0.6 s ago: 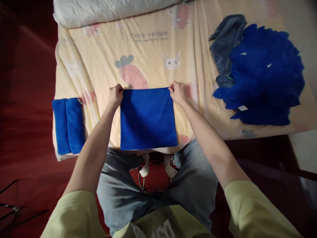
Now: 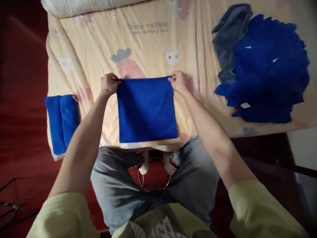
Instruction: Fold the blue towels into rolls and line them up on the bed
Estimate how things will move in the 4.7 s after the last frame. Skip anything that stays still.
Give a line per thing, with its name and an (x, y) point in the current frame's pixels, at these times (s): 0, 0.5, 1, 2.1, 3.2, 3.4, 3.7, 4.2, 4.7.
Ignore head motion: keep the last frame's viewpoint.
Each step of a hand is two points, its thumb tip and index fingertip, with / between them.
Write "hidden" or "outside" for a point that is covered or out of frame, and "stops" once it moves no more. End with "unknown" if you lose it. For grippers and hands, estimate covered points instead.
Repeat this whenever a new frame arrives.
left hand: (121, 82)/(119, 80) (142, 94)/(138, 84) (136, 92)/(129, 82) (127, 146)/(131, 135) (124, 144)/(131, 139) (123, 147)/(130, 143) (120, 148)/(128, 142) (121, 145)/(124, 139) (121, 144)/(122, 140)
right hand: (164, 76)/(167, 77) (147, 95)/(148, 83) (155, 87)/(159, 77) (175, 143)/(165, 134) (174, 137)/(165, 133) (175, 140)/(166, 137) (177, 141)/(167, 139) (178, 138)/(172, 134) (177, 139)/(171, 134)

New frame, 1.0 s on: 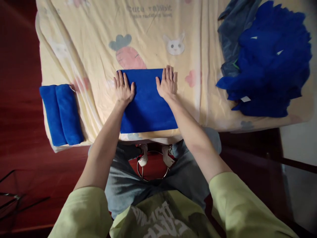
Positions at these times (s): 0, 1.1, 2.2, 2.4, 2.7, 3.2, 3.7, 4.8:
blue towel: (148, 101) (148, 101) (146, 106) (146, 108) stops
left hand: (136, 83)/(129, 73) (127, 138)/(131, 128) (124, 137)/(131, 132) (123, 139)/(130, 135) (120, 141)/(128, 134) (122, 137)/(124, 131) (122, 136)/(122, 133) (119, 129)/(120, 128)
right hand: (156, 78)/(160, 68) (174, 136)/(165, 127) (174, 130)/(165, 126) (175, 133)/(166, 130) (176, 134)/(167, 132) (177, 131)/(172, 127) (176, 131)/(171, 127) (174, 124)/(176, 127)

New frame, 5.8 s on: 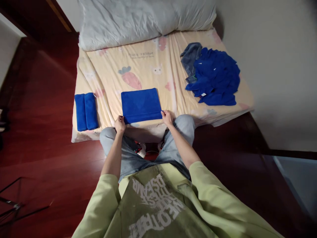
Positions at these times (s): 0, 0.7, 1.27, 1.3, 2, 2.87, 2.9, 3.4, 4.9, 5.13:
blue towel: (142, 106) (141, 106) (141, 105) (141, 105) (141, 106) (141, 108) (140, 109) (141, 111) stops
left hand: (123, 117)/(124, 117) (123, 117)/(124, 119) (124, 117)/(125, 118) (124, 117)/(124, 118) (128, 125)/(131, 119) (126, 124)/(131, 123) (126, 125)/(131, 123) (124, 128)/(129, 123) (124, 123)/(125, 122) (125, 123)/(125, 122)
right hand: (162, 112)/(162, 114) (161, 112)/(162, 113) (161, 112)/(162, 114) (161, 112)/(162, 113) (161, 120)/(157, 116) (161, 119)/(156, 117) (161, 119)/(156, 118) (164, 121)/(158, 117) (161, 115)/(162, 116) (161, 115)/(162, 117)

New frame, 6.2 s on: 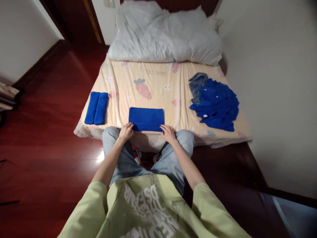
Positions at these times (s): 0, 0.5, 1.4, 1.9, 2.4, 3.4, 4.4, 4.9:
left hand: (132, 129)/(135, 124) (128, 128)/(133, 123) (128, 123)/(129, 121) (128, 124)/(128, 122) (129, 126)/(132, 122) (127, 128)/(131, 123) (127, 124)/(127, 122) (132, 130)/(133, 125)
right hand: (163, 131)/(158, 126) (165, 129)/(159, 124) (163, 123)/(164, 124) (163, 123)/(164, 126) (163, 128)/(160, 125) (163, 127)/(161, 123) (163, 123)/(163, 122) (162, 130)/(159, 125)

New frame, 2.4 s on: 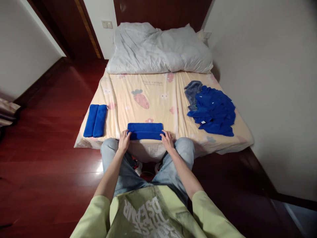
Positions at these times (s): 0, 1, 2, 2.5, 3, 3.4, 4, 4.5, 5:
blue towel: (145, 132) (145, 133) (145, 136) (146, 136) (146, 135) (130, 126) (87, 121) (91, 121) (89, 120)
left hand: (129, 137)/(132, 133) (127, 140)/(130, 135) (127, 135)/(127, 133) (131, 141)/(133, 136) (130, 138)/(132, 137) (116, 141)/(119, 137) (84, 141)/(89, 136) (89, 138)/(92, 133) (86, 141)/(87, 132)
right hand: (162, 137)/(159, 135) (163, 137)/(160, 133) (162, 132)/(163, 132) (161, 139)/(158, 135) (163, 135)/(160, 132) (148, 116)/(144, 113) (91, 104)/(88, 105) (98, 107)/(94, 106) (105, 115)/(97, 111)

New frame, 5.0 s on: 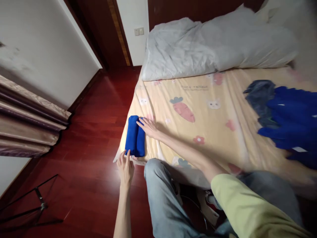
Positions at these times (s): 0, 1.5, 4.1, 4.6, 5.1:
left hand: (130, 161)/(131, 151) (199, 164)/(193, 158) unknown
right hand: (147, 129)/(139, 125) (284, 130)/(286, 128) unknown

